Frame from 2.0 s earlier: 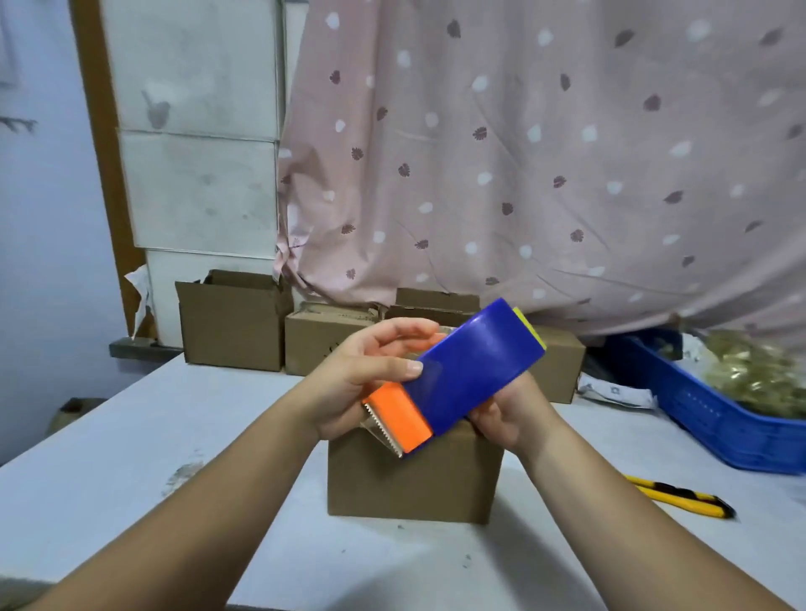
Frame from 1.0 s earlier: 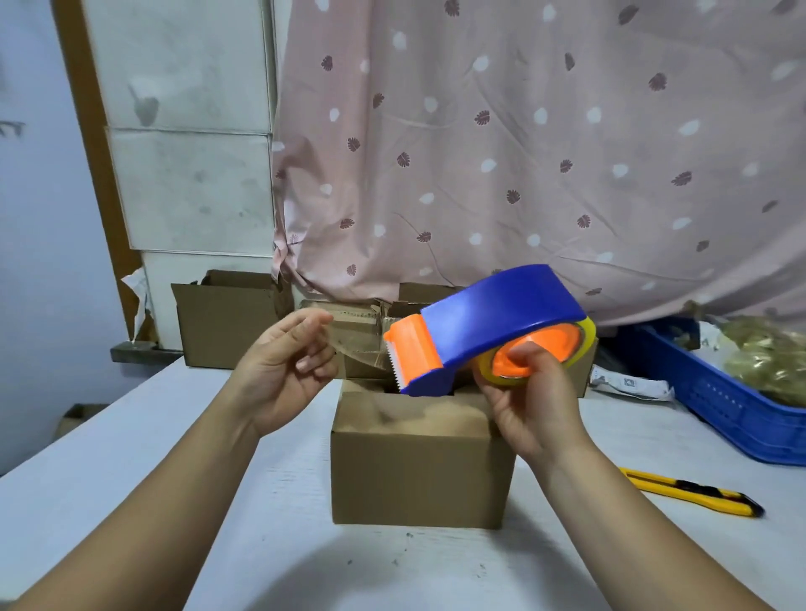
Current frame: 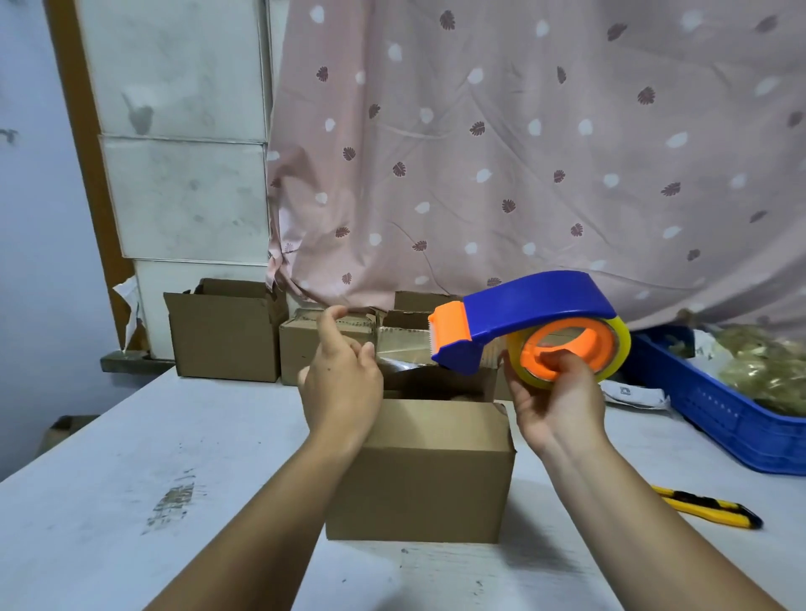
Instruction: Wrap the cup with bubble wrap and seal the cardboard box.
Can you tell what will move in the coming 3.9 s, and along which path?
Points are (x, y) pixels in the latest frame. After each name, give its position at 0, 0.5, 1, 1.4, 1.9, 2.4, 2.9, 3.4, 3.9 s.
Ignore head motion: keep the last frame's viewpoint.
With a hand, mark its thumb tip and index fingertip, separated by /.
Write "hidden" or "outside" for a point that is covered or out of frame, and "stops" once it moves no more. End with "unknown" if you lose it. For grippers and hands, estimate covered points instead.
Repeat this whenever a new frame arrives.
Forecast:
blue and orange tape dispenser: (534, 328) (505, 336) (496, 341) (477, 345) (471, 346) (471, 348) (474, 347) (463, 357) (474, 374)
left hand: (363, 338)/(344, 302) (352, 372)/(354, 351) (336, 362)/(327, 343) (324, 381)/(309, 356) (325, 405)/(303, 375) (327, 456)/(328, 426) (348, 431)/(346, 412) (444, 390)/(433, 354) (456, 398)/(441, 371)
right hand: (532, 347)/(549, 335) (511, 353)/(519, 347) (502, 353)/(512, 348) (495, 359)/(502, 345) (490, 360)/(497, 343) (491, 361)/(501, 343) (491, 361)/(500, 344) (481, 363)/(484, 347) (487, 370)/(480, 247)

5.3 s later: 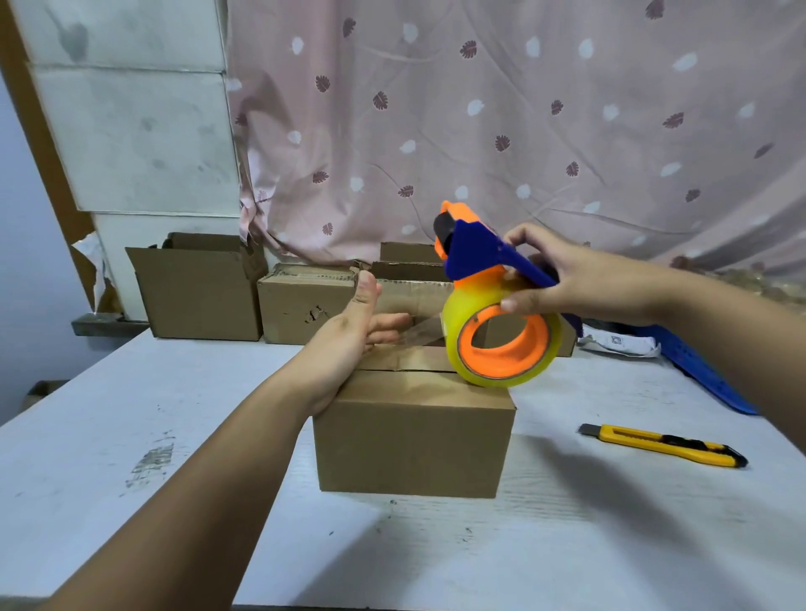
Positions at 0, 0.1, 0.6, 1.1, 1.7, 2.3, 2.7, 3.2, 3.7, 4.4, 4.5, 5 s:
blue and orange tape dispenser: (499, 302) (503, 300) (515, 308) (561, 362) (550, 392) (484, 389) (543, 403) (548, 405) (549, 408) (580, 408) (575, 418) (566, 418)
plain brown cardboard box: (414, 423) (414, 424) (415, 424) (413, 422) (418, 422) (331, 418) stops
left hand: (370, 272)/(389, 279) (389, 285)/(409, 296) (438, 334)/(440, 336) (436, 347)/(429, 331) (454, 362)/(456, 328) (424, 389)/(389, 390) (425, 411)/(410, 349) (426, 403)/(397, 374) (424, 400)/(396, 378) (427, 408)/(405, 380) (426, 406)/(405, 378) (424, 408)/(404, 372)
right hand: (500, 308)/(491, 263) (501, 326)/(499, 264) (505, 318)/(493, 243) (558, 375)/(525, 293) (545, 415)/(530, 336) (474, 408)/(473, 345) (538, 419)/(523, 322) (536, 414)/(519, 328) (551, 422)/(520, 335) (573, 394)/(547, 322) (560, 422)/(531, 341) (532, 412)/(479, 360)

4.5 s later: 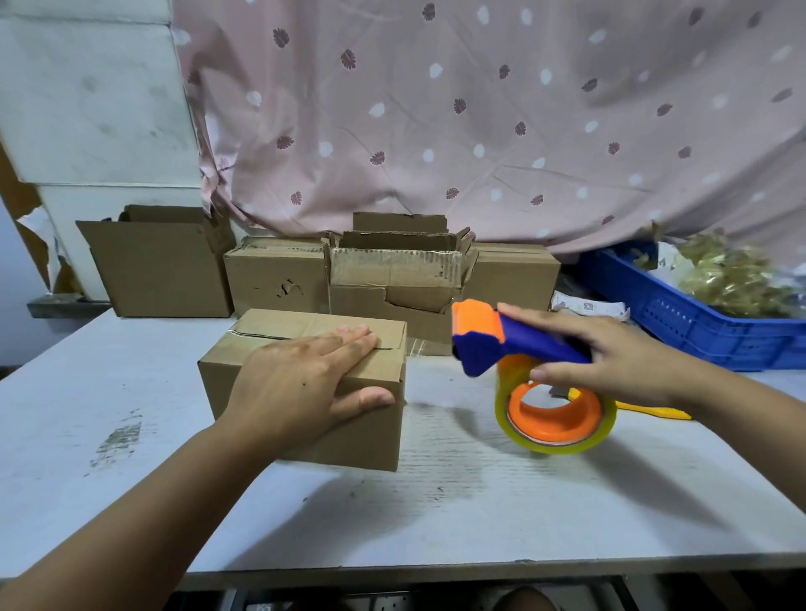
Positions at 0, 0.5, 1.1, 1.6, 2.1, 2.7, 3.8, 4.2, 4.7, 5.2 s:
blue and orange tape dispenser: (539, 377) (531, 378) (510, 342) (509, 346) (517, 373) (563, 429) (556, 436) (526, 415) (540, 415) (545, 412)
left hand: (393, 372)/(375, 347) (391, 373)/(374, 340) (421, 382)/(401, 348) (415, 372)/(399, 353) (428, 408)/(400, 376) (468, 407)/(397, 393) (421, 379)/(405, 316) (432, 364)/(417, 350) (400, 351)/(405, 296) (422, 357)/(397, 300)
right hand: (525, 382)/(497, 304) (499, 374)/(448, 325) (464, 345)/(417, 326) (469, 341)/(428, 332) (488, 364)/(457, 365) (533, 400)/(529, 403) (544, 431)/(517, 454) (526, 380)/(512, 395) (532, 372)/(527, 390) (512, 340)/(493, 327)

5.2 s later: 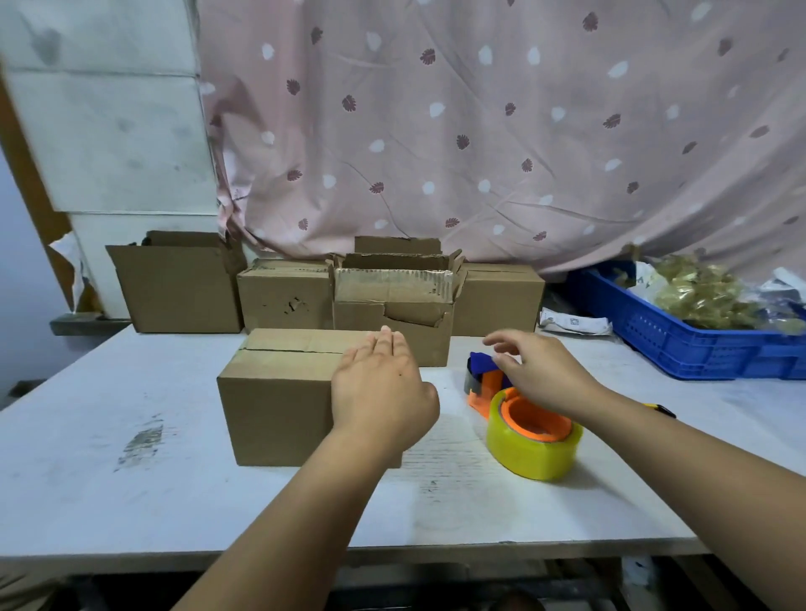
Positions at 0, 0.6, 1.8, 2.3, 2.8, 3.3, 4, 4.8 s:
plain brown cardboard box: (309, 396) (326, 397) (386, 326) (563, 266) (547, 329) (504, 337) (500, 331) (524, 327)
left hand: (417, 363)/(394, 313) (222, 346)/(240, 333) (284, 333)/(319, 328) (516, 248)/(523, 245) (524, 291)/(526, 299) (508, 307)/(505, 289) (485, 293)/(501, 273) (278, 355)/(263, 304)
right hand: (498, 349)/(481, 338) (382, 356)/(397, 327) (453, 348)/(453, 305) (658, 257)/(646, 224) (615, 287)/(602, 285) (578, 289)/(563, 292) (562, 277)/(572, 277) (319, 360)/(302, 325)

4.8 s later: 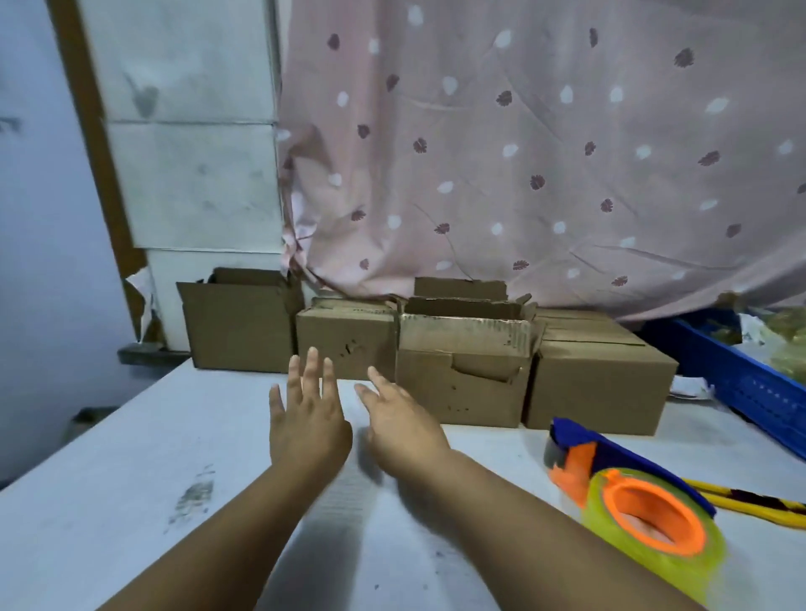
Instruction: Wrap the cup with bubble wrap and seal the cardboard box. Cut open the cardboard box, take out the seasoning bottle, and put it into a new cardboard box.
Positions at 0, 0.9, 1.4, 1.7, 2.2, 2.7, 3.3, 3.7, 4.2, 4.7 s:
closed cardboard box with black marks: (346, 338) (346, 338) (331, 352) (330, 362) (282, 389) (331, 479) (414, 484) (417, 481) (416, 486) (427, 511)
left hand: (334, 406)/(322, 351) (319, 366)/(291, 350) (271, 347)/(281, 370) (250, 353)/(264, 364) (192, 374)/(226, 375) (229, 410)/(271, 415) (320, 401)/(361, 425) (332, 422)/(356, 446) (310, 403)/(354, 411) (336, 415)/(357, 380)
right hand: (378, 416)/(361, 374) (369, 373)/(408, 350) (370, 385)/(396, 357) (367, 399)/(396, 363) (343, 389)/(346, 385) (427, 395)/(402, 428) (497, 379)/(473, 397) (489, 350)/(444, 383) (493, 364)/(452, 393) (569, 419)/(553, 391)

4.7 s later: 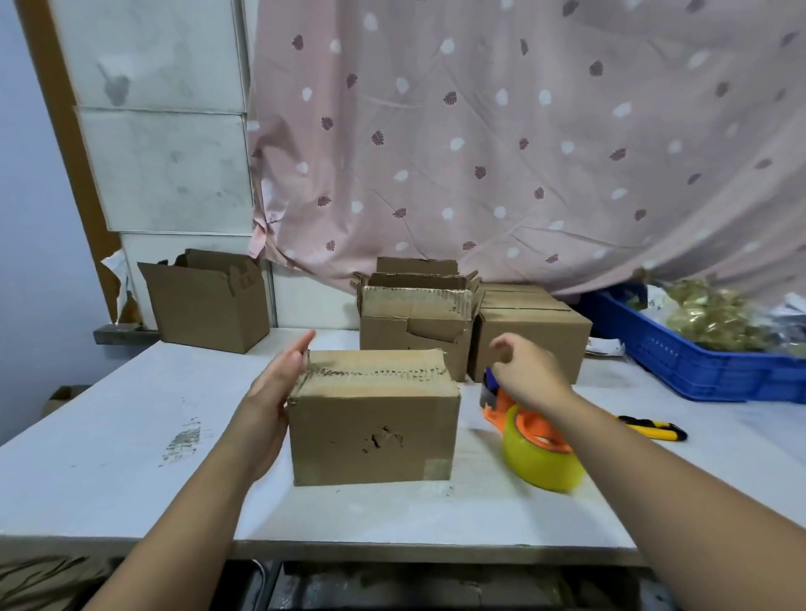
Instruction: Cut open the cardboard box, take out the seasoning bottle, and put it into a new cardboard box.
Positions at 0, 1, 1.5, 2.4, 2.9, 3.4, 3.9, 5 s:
blue and orange tape dispenser: (535, 438) (542, 432) (552, 395) (657, 419) (707, 463) (693, 475) (678, 486) (682, 396)
closed cardboard box with black marks: (374, 417) (403, 428) (419, 427) (518, 410) stops
left hand: (305, 352)/(323, 332) (338, 379)/(372, 372) (353, 374)/(388, 377) (599, 347)/(602, 331) (658, 409)/(633, 425) (635, 436)/(636, 434) (629, 456)/(637, 461) (640, 322)/(649, 327)
right hand: (498, 365)/(488, 345) (527, 460)/(523, 376) (588, 361)/(559, 381) (727, 404)/(691, 403) outside/(733, 440) (788, 494)/(698, 439) (709, 471)/(697, 409) (735, 417)/(715, 408)

